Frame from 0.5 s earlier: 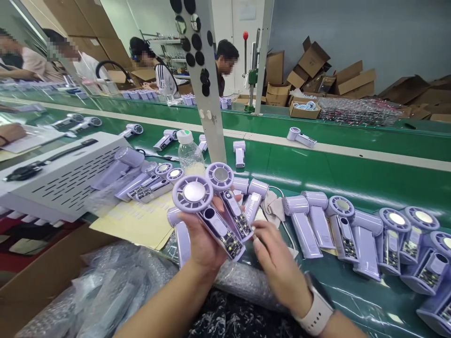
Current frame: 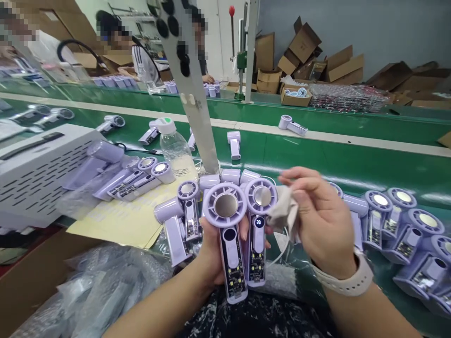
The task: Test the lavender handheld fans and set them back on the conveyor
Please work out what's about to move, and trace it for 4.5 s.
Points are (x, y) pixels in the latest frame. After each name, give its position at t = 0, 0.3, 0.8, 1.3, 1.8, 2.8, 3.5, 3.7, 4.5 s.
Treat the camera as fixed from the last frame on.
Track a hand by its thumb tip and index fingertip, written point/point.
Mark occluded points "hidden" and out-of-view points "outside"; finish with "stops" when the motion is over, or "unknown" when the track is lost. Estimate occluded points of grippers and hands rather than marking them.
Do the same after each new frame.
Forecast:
lavender handheld fan: (259, 223) (274, 243) (244, 239) (290, 208) (311, 213) (304, 217) (308, 222) (313, 223) (326, 240)
lavender handheld fan: (228, 233) (246, 252) (212, 243) (221, 201) (253, 205) (254, 206) (264, 210) (265, 215) (280, 233)
white wiping cloth: (283, 210) (282, 239) (277, 197) (270, 208) stops
left hand: (199, 221)/(245, 244) (220, 235)/(255, 265) (193, 219)/(230, 251) (214, 209)/(226, 198) (272, 242)/(269, 210) (269, 228)/(262, 214) (282, 228)/(270, 212) (275, 216)/(265, 210) (307, 253)/(300, 230)
right hand: (286, 191)/(282, 196) (266, 226)/(258, 196) (287, 179)/(276, 182) (281, 250)/(276, 208) (302, 237)/(302, 206) (304, 229)/(293, 219) (307, 230)/(297, 221) (327, 223)/(300, 231) (333, 223)/(316, 234)

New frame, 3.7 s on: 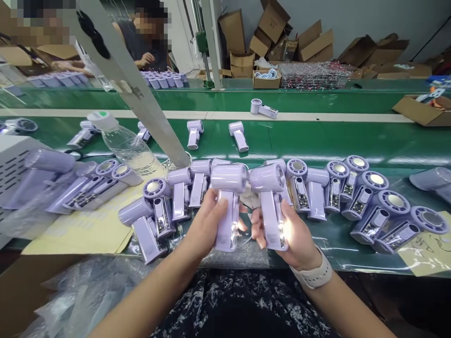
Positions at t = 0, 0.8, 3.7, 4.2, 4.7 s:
lavender handheld fan: (271, 199) (277, 212) (434, 178) hidden hidden
lavender handheld fan: (228, 200) (233, 214) (404, 177) hidden hidden
lavender handheld fan: (238, 134) (238, 134) (238, 134) (238, 134) (205, 147)
lavender handheld fan: (194, 132) (194, 132) (194, 132) (194, 132) (167, 154)
left hand: (232, 199)/(229, 195) (250, 227)/(254, 208) unknown
right hand: (280, 197)/(260, 209) (283, 195)/(267, 208) (426, 173)/(433, 167) (307, 132)/(305, 137) unknown

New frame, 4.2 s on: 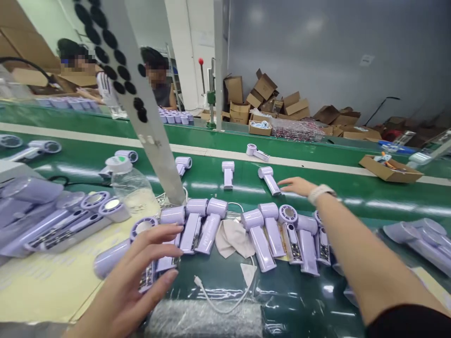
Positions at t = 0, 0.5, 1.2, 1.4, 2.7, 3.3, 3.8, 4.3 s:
lavender handheld fan: (268, 179) (250, 191) (150, 253) (144, 255) (176, 258) (178, 256) (262, 236) (270, 246)
lavender handheld fan: (228, 174) (212, 190) (128, 275) (129, 271) (148, 276) (154, 281) (200, 240) (225, 255)
white charging cable: (227, 311) (227, 311) (251, 283) (218, 303) (219, 296) (228, 289) (242, 316) (242, 316)
left hand: (168, 267)/(178, 260) (124, 289)/(143, 287) (121, 279)/(170, 251) (96, 263)/(170, 238) (118, 258)/(182, 259) (121, 276)/(191, 253) (197, 247)/(210, 235) (239, 284)/(236, 253)

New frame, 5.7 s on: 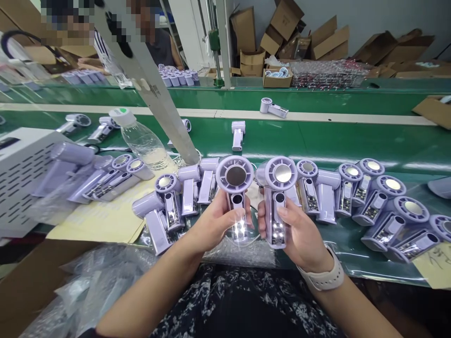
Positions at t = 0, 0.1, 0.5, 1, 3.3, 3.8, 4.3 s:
lavender handheld fan: (278, 196) (278, 197) (281, 196) (284, 207) (354, 288) (349, 232) (202, 228)
lavender handheld fan: (237, 194) (238, 195) (238, 194) (244, 207) hidden (200, 223) (160, 240)
left hand: (249, 210)/(247, 198) (249, 211)/(248, 197) (251, 208)/(243, 190) (238, 206)/(242, 195) unknown
right hand: (274, 205)/(268, 209) (276, 204)/(270, 210) (281, 200)/(274, 194) (292, 201)/(273, 200) (296, 252)/(302, 211) (314, 241)/(358, 181) (237, 190)/(228, 181)

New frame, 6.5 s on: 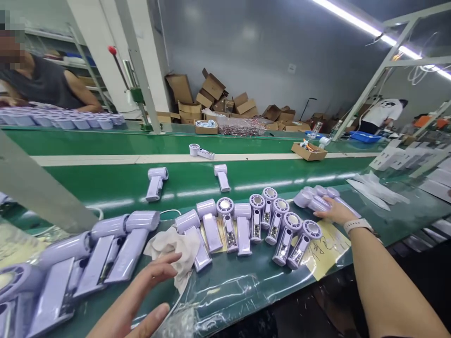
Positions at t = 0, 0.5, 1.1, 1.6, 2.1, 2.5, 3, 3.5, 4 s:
lavender handheld fan: (222, 176) (225, 178) (170, 176) (88, 273) (81, 264) (86, 263) (75, 274) (72, 275) (96, 268)
lavender handheld fan: (156, 181) (156, 181) (130, 189) outside outside outside outside outside outside
white charging cable: (173, 310) (173, 310) (173, 310) outside (132, 336) outside (142, 320) outside (121, 337)
right hand: (315, 206)/(315, 203) (223, 175)/(225, 174) (142, 196)/(151, 196) (90, 303)/(92, 315) outside outside (94, 329)/outside outside outside

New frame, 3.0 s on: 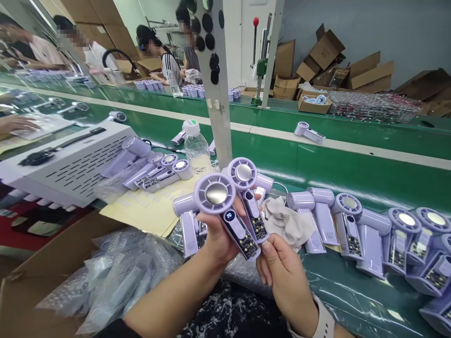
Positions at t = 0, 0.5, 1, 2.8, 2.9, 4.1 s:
lavender handheld fan: (247, 195) (243, 195) (252, 197) (266, 192) (312, 210) (305, 226)
lavender handheld fan: (225, 211) (223, 206) (231, 208) (253, 218) (239, 194) (270, 211)
white charging cable: (266, 248) (256, 256) (262, 251) hidden (277, 281) (277, 281)
left hand: (198, 215)/(244, 217) (198, 198)/(238, 207) (216, 208)/(247, 213) (249, 235)/(244, 202) (240, 205)/(246, 192) (273, 225)/(274, 213)
right hand: (264, 238)/(262, 262) (253, 248)/(254, 270) (258, 245)/(252, 263) (269, 232)/(265, 203) (288, 229)/(283, 204) (304, 246)/(296, 232)

